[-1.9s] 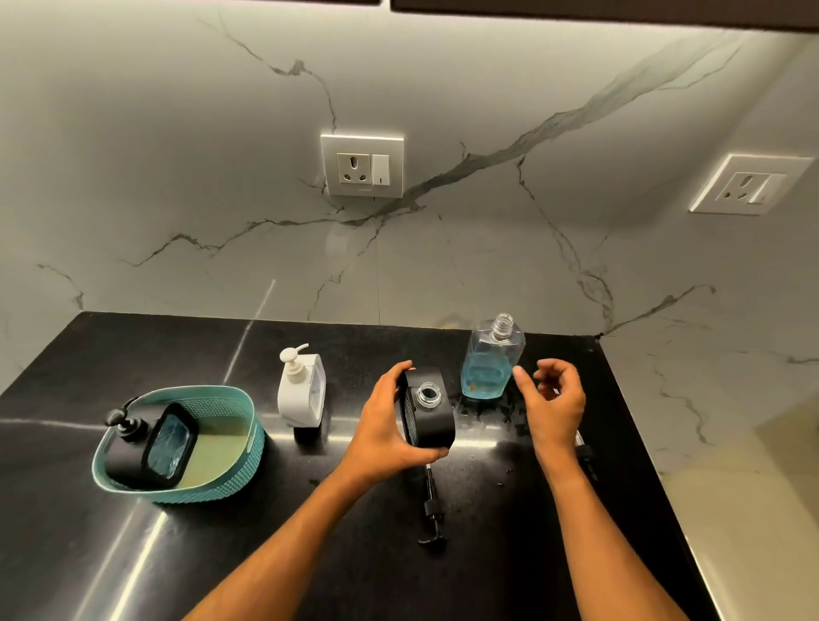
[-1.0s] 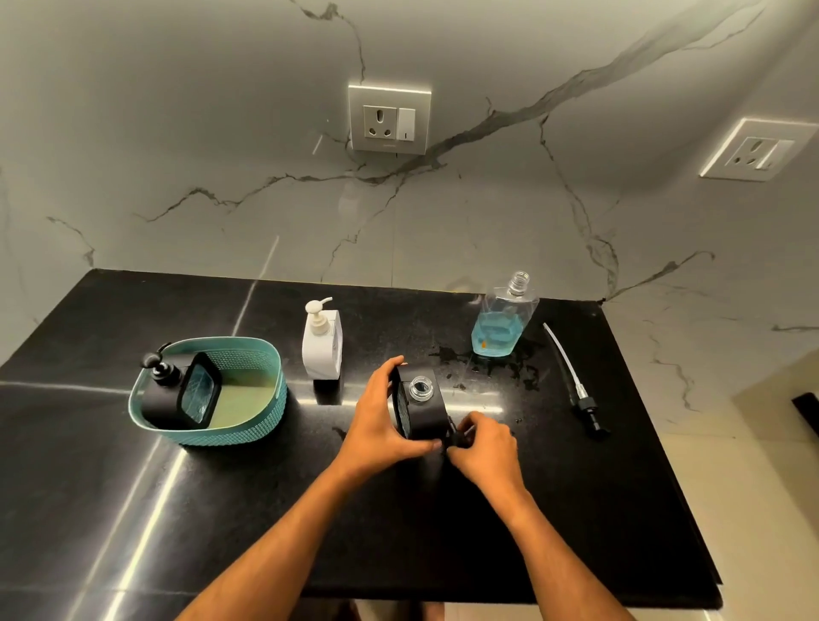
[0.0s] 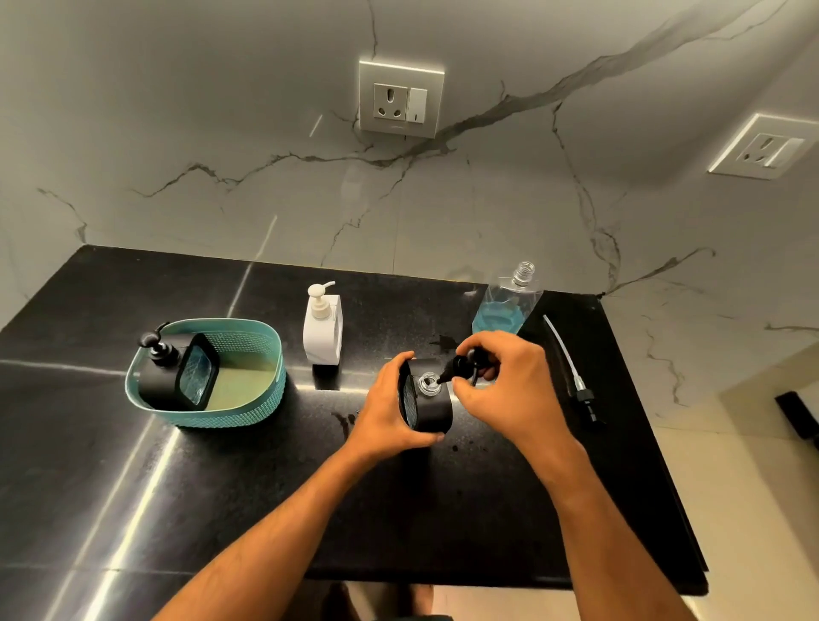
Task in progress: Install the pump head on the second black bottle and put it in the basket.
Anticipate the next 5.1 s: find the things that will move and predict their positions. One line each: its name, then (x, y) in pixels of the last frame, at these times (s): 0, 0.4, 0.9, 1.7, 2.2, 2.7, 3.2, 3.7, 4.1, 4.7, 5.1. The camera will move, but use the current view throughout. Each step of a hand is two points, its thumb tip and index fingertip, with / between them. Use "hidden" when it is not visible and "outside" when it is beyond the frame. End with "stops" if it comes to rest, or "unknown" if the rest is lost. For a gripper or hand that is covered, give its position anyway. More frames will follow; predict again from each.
black square dispenser bottle: (426, 398) (428, 403) (432, 398) (438, 388) (440, 384) (439, 382) (377, 372) (260, 345) (215, 355) (223, 363) (222, 360)
black pump head: (462, 366) (442, 378) (444, 376) (450, 365) (452, 361) (448, 360) (376, 349) (243, 316) (195, 331) (202, 346) (199, 346)
left hand: (445, 437)/(416, 355) (452, 443)/(423, 360) (452, 437)/(425, 356) (456, 428)/(431, 346) (459, 422)/(433, 342) (456, 421)/(433, 340) (389, 414)/(364, 319) (262, 382)/(223, 304) (211, 394)/(187, 345) (188, 404)/(194, 367) (190, 403)/(196, 368)
right hand: (455, 381)/(459, 356) (440, 395)/(437, 368) (434, 399)/(456, 345) (429, 388)/(454, 358) (440, 385)/(453, 362) (434, 400)/(448, 339) (372, 415)/(380, 322) (239, 385)/(259, 294) (200, 390)/(214, 312) (207, 399)/(222, 333) (204, 394)/(222, 333)

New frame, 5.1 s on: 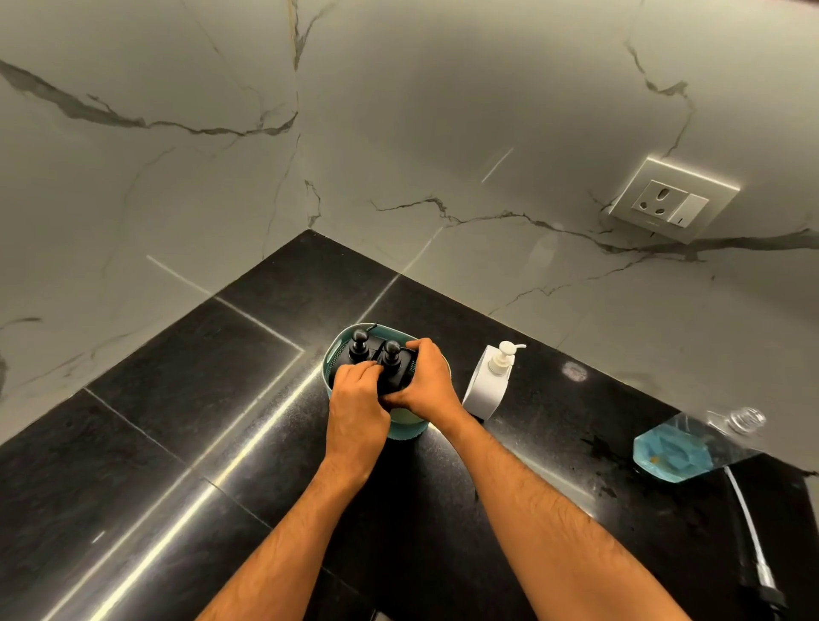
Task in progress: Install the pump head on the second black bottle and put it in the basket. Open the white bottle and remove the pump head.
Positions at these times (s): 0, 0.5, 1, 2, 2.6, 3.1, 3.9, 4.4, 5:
white square dispenser bottle: (488, 385) (488, 385) (488, 385) (495, 376) (513, 383) (593, 407) (629, 462) (634, 473) (628, 479)
white pump head: (503, 357) (503, 357) (503, 357) (500, 356) (523, 360) (611, 381) (665, 442) (682, 460) (721, 464)
left hand: (368, 404)/(383, 375) (370, 404)/(381, 372) (396, 400)/(396, 376) (506, 403)/(492, 365) (527, 405)/(514, 363) (622, 448)/(590, 363) (669, 517)/(638, 418) (682, 537)/(632, 426) (669, 542)/(618, 431)
right hand: (378, 400)/(408, 351) (376, 397)/(405, 347) (395, 402)/(417, 349) (494, 409)/(521, 352) (506, 411)/(532, 358) (580, 439)/(624, 375) (648, 457)/(675, 409) (640, 463)/(681, 419) (687, 465)/(725, 429)

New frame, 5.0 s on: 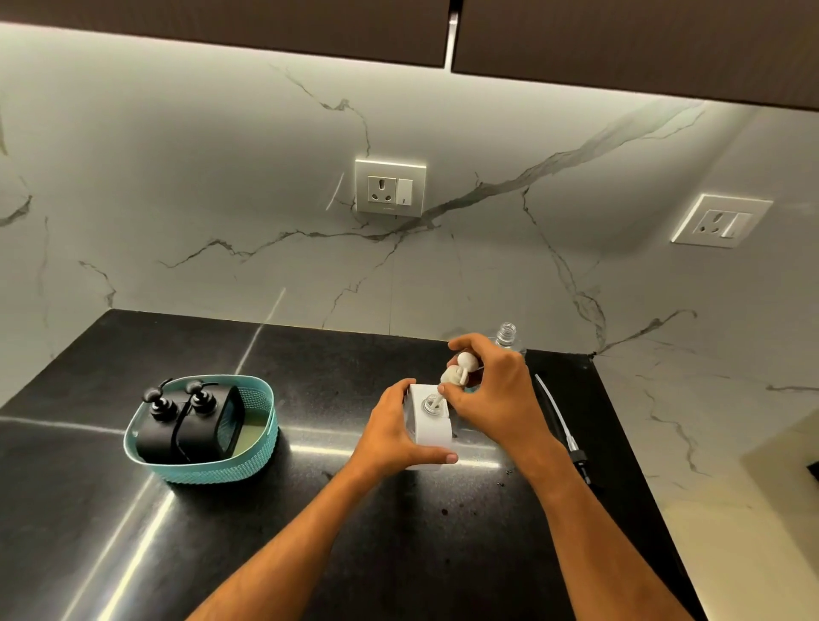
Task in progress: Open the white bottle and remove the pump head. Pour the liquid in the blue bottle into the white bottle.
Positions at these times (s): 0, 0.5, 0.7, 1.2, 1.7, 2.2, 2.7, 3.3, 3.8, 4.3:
white square dispenser bottle: (430, 417) (413, 418) (405, 420) (401, 430) (402, 430) (401, 423) (409, 401) (426, 383) stops
white pump head: (456, 374) (491, 370) (494, 390) (455, 459) (439, 466) (437, 465) (442, 482) stops
clear bottle of blue liquid: (504, 343) (504, 343) (504, 343) (504, 343) (504, 343) (504, 343) (504, 343) (493, 361) stops
left hand: (460, 452)/(418, 382) (444, 455)/(403, 385) (434, 460)/(394, 387) (425, 467)/(389, 393) (424, 469)/(393, 394) (422, 460)/(393, 387) (430, 437)/(401, 367) (445, 413)/(417, 350) stops
right hand: (437, 385)/(452, 346) (470, 372)/(484, 349) (475, 390)/(491, 380) (448, 464)/(455, 459) (430, 480)/(444, 466) (422, 468)/(447, 458) (478, 404)/(509, 383) (486, 379)/(512, 344) (480, 379)/(503, 355) (479, 378)/(505, 356)

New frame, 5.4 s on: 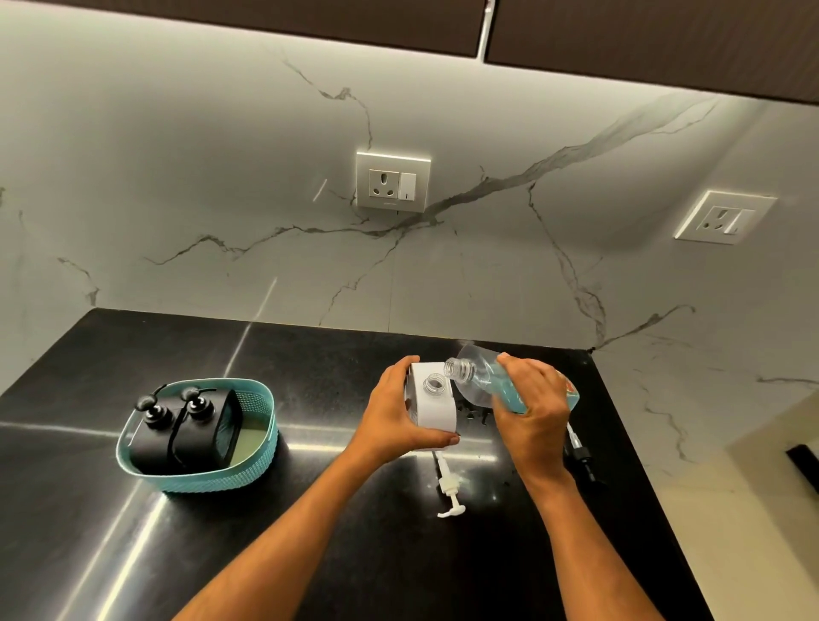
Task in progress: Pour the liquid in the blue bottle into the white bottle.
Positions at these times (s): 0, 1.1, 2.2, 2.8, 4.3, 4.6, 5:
clear bottle of blue liquid: (507, 382) (518, 376) (524, 373) stops

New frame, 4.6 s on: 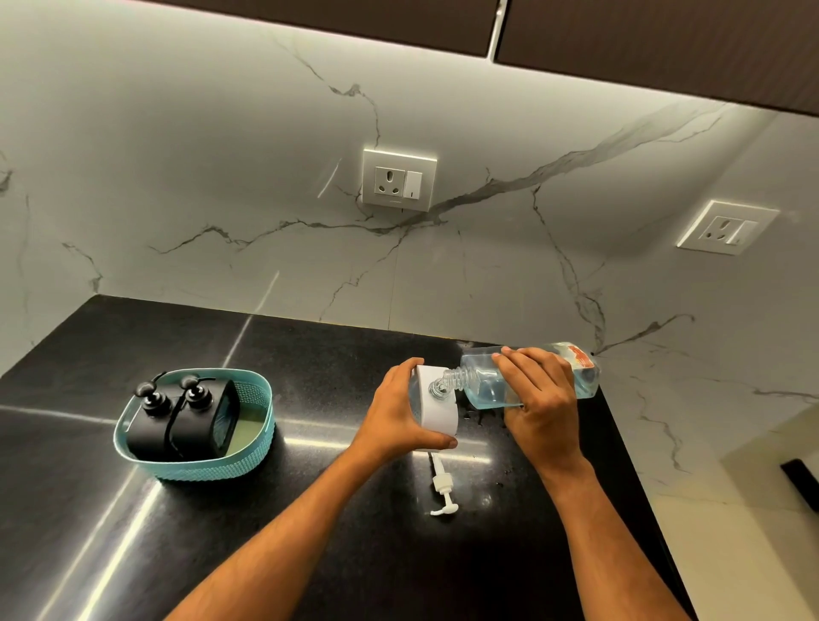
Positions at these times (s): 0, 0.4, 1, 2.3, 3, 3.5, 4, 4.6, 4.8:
white square dispenser bottle: (435, 401) (435, 400) (437, 401) (438, 403) (440, 398) (432, 390) (422, 382) stops
clear bottle of blue liquid: (525, 375) (524, 375) (526, 375) (529, 377) (502, 384) (508, 375) (496, 371) (496, 362) (497, 361)
left hand: (457, 440)/(425, 362) (457, 440)/(424, 361) (459, 441)/(426, 363) (462, 444)/(427, 364) (464, 436)/(428, 359) (457, 426)/(422, 354) (446, 415)/(413, 349) stops
right hand: (503, 394)/(507, 354) (503, 391)/(507, 353) (507, 395)/(507, 355) (507, 396)/(508, 357) (500, 401)/(506, 364) (493, 391)/(519, 350) (485, 390)/(506, 347) (487, 380)/(509, 342) (488, 379)/(510, 341)

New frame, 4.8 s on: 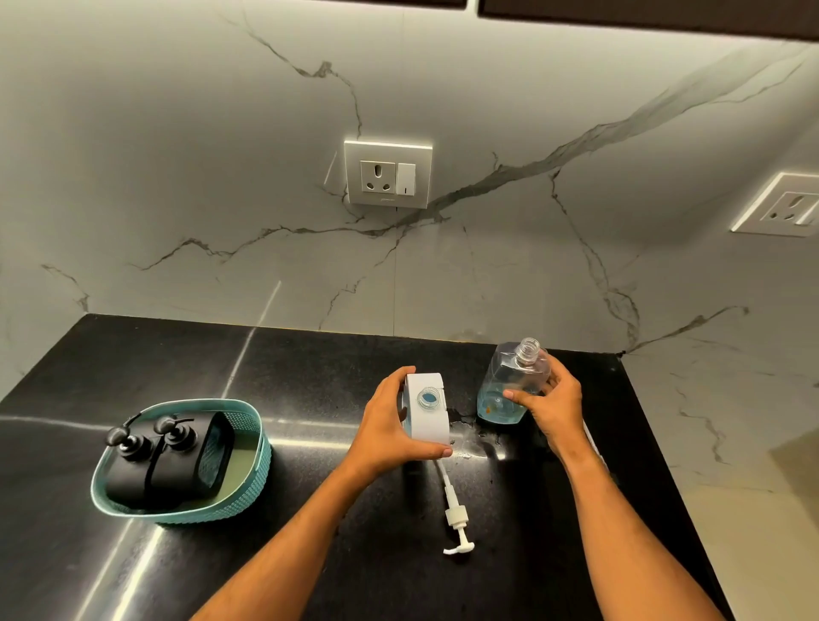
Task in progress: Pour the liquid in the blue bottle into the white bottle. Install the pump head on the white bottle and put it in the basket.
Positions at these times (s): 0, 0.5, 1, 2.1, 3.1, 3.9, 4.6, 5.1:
white square dispenser bottle: (426, 408) (427, 411) (424, 442) (423, 461) (441, 469) (444, 474) (440, 470) (436, 455)
white pump head: (456, 516) (456, 516) (456, 516) (500, 426) (451, 447) (451, 454) (447, 448) (443, 437)
left hand: (452, 445)/(416, 369) (452, 450)/(416, 370) (450, 486)/(413, 396) (452, 509)/(411, 414) (474, 518)/(430, 417) (474, 522)/(432, 423) (470, 520)/(427, 417) (464, 501)/(426, 404)
right hand: (504, 396)/(528, 353) (517, 399)/(558, 370) (466, 473)/(480, 473) (482, 444)/(501, 411) (433, 471)/(449, 437) (438, 486)/(464, 423) (432, 476)/(466, 410) (430, 459)/(451, 410)

